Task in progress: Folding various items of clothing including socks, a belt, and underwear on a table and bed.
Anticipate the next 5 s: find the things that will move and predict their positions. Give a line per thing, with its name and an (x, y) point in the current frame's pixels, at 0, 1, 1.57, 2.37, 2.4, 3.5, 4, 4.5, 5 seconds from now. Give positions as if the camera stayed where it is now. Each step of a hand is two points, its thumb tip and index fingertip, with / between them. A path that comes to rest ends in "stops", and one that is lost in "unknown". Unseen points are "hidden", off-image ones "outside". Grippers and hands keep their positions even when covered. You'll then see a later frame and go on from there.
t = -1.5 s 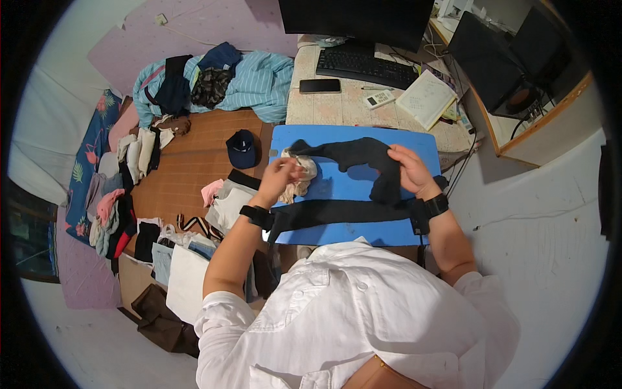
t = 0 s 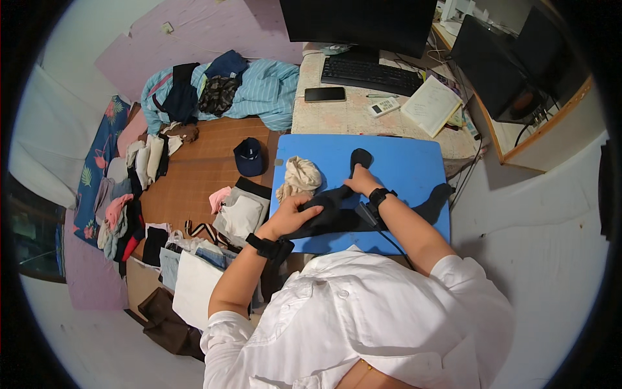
long dark grey sock: (335, 196) (367, 215) (375, 215) (375, 199) (375, 197) (362, 219) (365, 217) (370, 211) (376, 211)
long dark grey sock: (355, 221) (355, 221) (355, 221) (355, 221) (355, 221) (363, 222) (365, 220) (370, 214) (377, 214)
left hand: (320, 210)/(317, 212) (284, 220)/(280, 213) (280, 223)/(270, 221) (261, 212)/(262, 204) (261, 211)/(261, 205) (270, 223)/(268, 224) (278, 228)/(272, 223) (288, 222)/(281, 220) (293, 222)/(291, 229)
right hand: (346, 180)/(356, 174) (443, 207)/(442, 211) (459, 199)/(466, 199) (474, 180)/(475, 178) (475, 178)/(475, 177) (443, 191)/(450, 188) (450, 186)/(450, 190) (461, 183)/(460, 188) (452, 194)/(450, 196)

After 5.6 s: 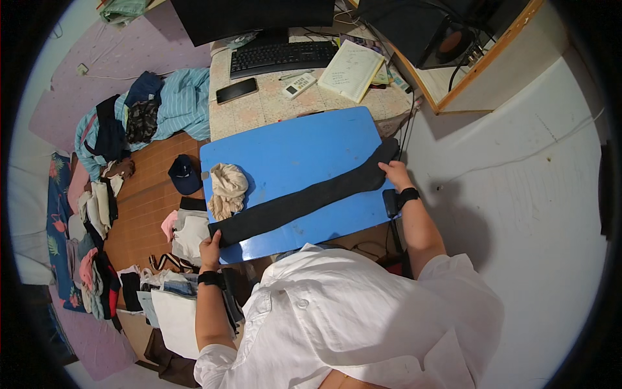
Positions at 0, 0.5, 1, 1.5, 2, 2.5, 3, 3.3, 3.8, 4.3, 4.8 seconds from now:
long dark grey sock: (311, 197) (307, 200) (307, 200) (301, 194) (296, 202) (288, 206) (277, 209) (286, 201) (296, 197) (285, 206) (295, 200)
long dark grey sock: (311, 201) (307, 204) (307, 204) (302, 198) (297, 206) (289, 210) (276, 214) (275, 214) (270, 215) (283, 210) (295, 205)
left hand: (220, 231)/(223, 241) (219, 238)/(219, 241) (217, 238)/(218, 241) (214, 240)/(216, 243) (221, 241)/(217, 244) (240, 237)/(235, 229) (246, 251)/(241, 232) (229, 250)/(224, 234) (232, 248)/(226, 240) (228, 249)/(225, 240) (264, 219)/(262, 213)
right hand: (379, 163)/(387, 172) (380, 152)/(394, 154) (388, 152)/(384, 160) (391, 147)/(384, 154) (366, 153)/(376, 139) (299, 197)/(298, 187) (286, 205)/(281, 194) (288, 217)/(281, 211) (274, 206)/(274, 202) (287, 198)/(290, 199) (323, 212)/(329, 213)

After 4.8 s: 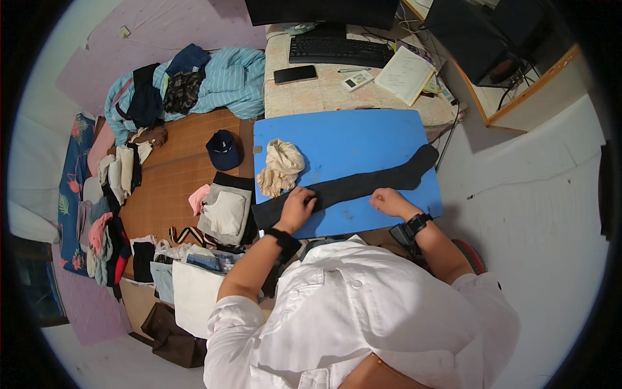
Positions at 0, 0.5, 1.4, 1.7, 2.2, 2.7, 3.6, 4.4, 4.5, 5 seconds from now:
long dark grey sock: (348, 187) (353, 185) (356, 186) (356, 184) (352, 183) (338, 187) (332, 191) (336, 190) (338, 189) (366, 179)
long dark grey sock: (348, 191) (352, 189) (356, 189) (356, 187) (350, 185) (336, 189) (333, 194) (334, 194) (337, 192) (366, 179)
left hand: (314, 200)/(313, 195) (319, 189)/(316, 188) (290, 219)/(290, 215) (288, 217)/(285, 208) (392, 190)/(397, 175) (373, 205)/(376, 185) (275, 217)/(264, 222) (315, 200)/(302, 199) (325, 196)/(310, 194) (361, 207)/(362, 192)
right hand: (371, 202)/(376, 204) (393, 196)/(394, 198) (419, 161)/(422, 168) (422, 151)/(424, 150) (413, 152)/(416, 149) (390, 164)/(395, 160) (373, 182)/(367, 173) (346, 196)/(341, 185) (347, 195)/(340, 183) (366, 188)/(361, 183)

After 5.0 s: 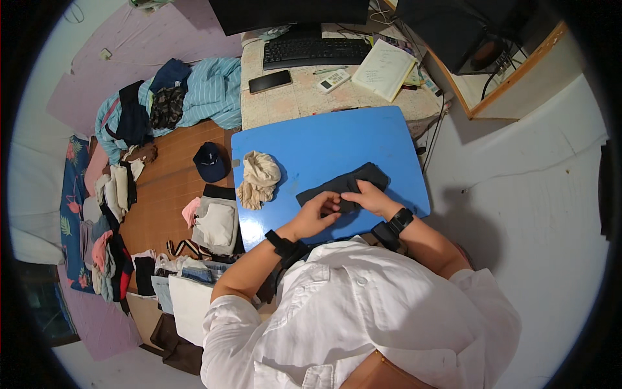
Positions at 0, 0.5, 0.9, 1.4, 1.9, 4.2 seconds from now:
long dark grey sock: (343, 186) (358, 193) (363, 187) (355, 185) (354, 186) (336, 193)
long dark grey sock: (343, 186) (358, 193) (363, 187) (355, 185) (354, 186) (336, 193)
left hand: (338, 215)/(339, 200) (341, 221)/(348, 201) (346, 205)/(343, 205) (340, 196)/(329, 199) (337, 206)/(326, 203) (313, 217)/(315, 202)
right hand: (344, 195)/(340, 189) (367, 196)/(359, 193) (381, 170)/(379, 161) (374, 170)/(379, 157) (375, 165)/(380, 162) (359, 186)/(350, 176)

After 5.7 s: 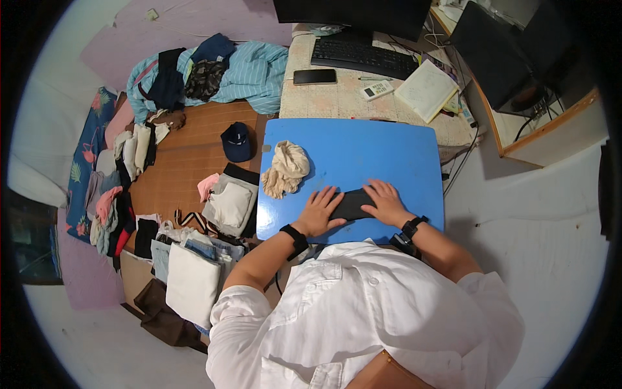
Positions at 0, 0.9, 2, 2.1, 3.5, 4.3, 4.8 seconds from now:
long dark grey sock: (351, 204) (322, 217) (192, 240) (191, 240) (150, 242) (159, 220) (180, 212)
long dark grey sock: (351, 204) (322, 217) (192, 240) (191, 240) (150, 242) (159, 220) (180, 212)
striped belt: (193, 216) (193, 216) (193, 216) (193, 216) (167, 186) (217, 171) (217, 171)
left hand: (343, 221)/(341, 193) (328, 233)/(319, 218) (201, 233)/(200, 230) (200, 234)/(198, 231) (156, 253)/(157, 249) (162, 225)/(162, 222) (169, 242)/(170, 241)
right hand: (365, 206)/(368, 185) (340, 204)/(336, 185) (219, 237)/(218, 232) (217, 237)/(216, 232) (160, 181)/(157, 180) (190, 222)/(187, 220) (193, 213)/(193, 212)

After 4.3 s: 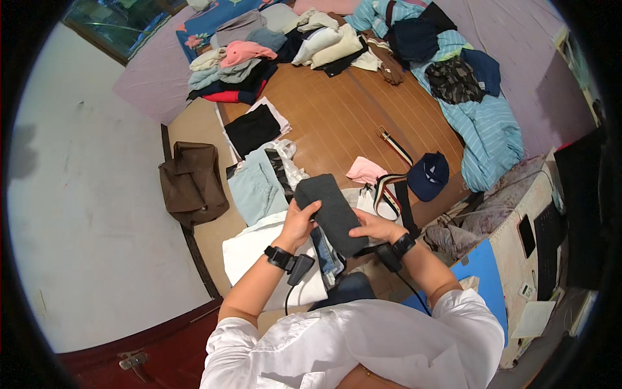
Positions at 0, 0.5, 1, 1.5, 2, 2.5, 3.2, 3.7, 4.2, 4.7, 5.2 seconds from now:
long dark grey sock: (332, 213) (332, 181) (316, 180) stops
long dark grey sock: (332, 213) (332, 181) (316, 180) stops
striped belt: (394, 178) (394, 178) (394, 178) (389, 176) (379, 177) (388, 288) (422, 339) (458, 367) (482, 365) (485, 358) (471, 359)
left hand: (319, 202)/(318, 190) (300, 214)/(298, 205) (296, 223)/(297, 215) (324, 213)/(326, 208) (330, 220)/(335, 217) (346, 241)/(376, 260) (432, 347)/(455, 325) (451, 275)/(462, 271) (415, 242)/(420, 235) (421, 263)/(428, 251) (422, 287)/(432, 279)
right hand: (350, 233)/(339, 212) (336, 188)/(334, 181) (324, 195)/(328, 190) (377, 194)/(380, 182) (383, 177)/(380, 165) (407, 313)/(401, 296) (397, 352)/(410, 334) outside outside outside/(493, 388) (488, 373)/(487, 367)

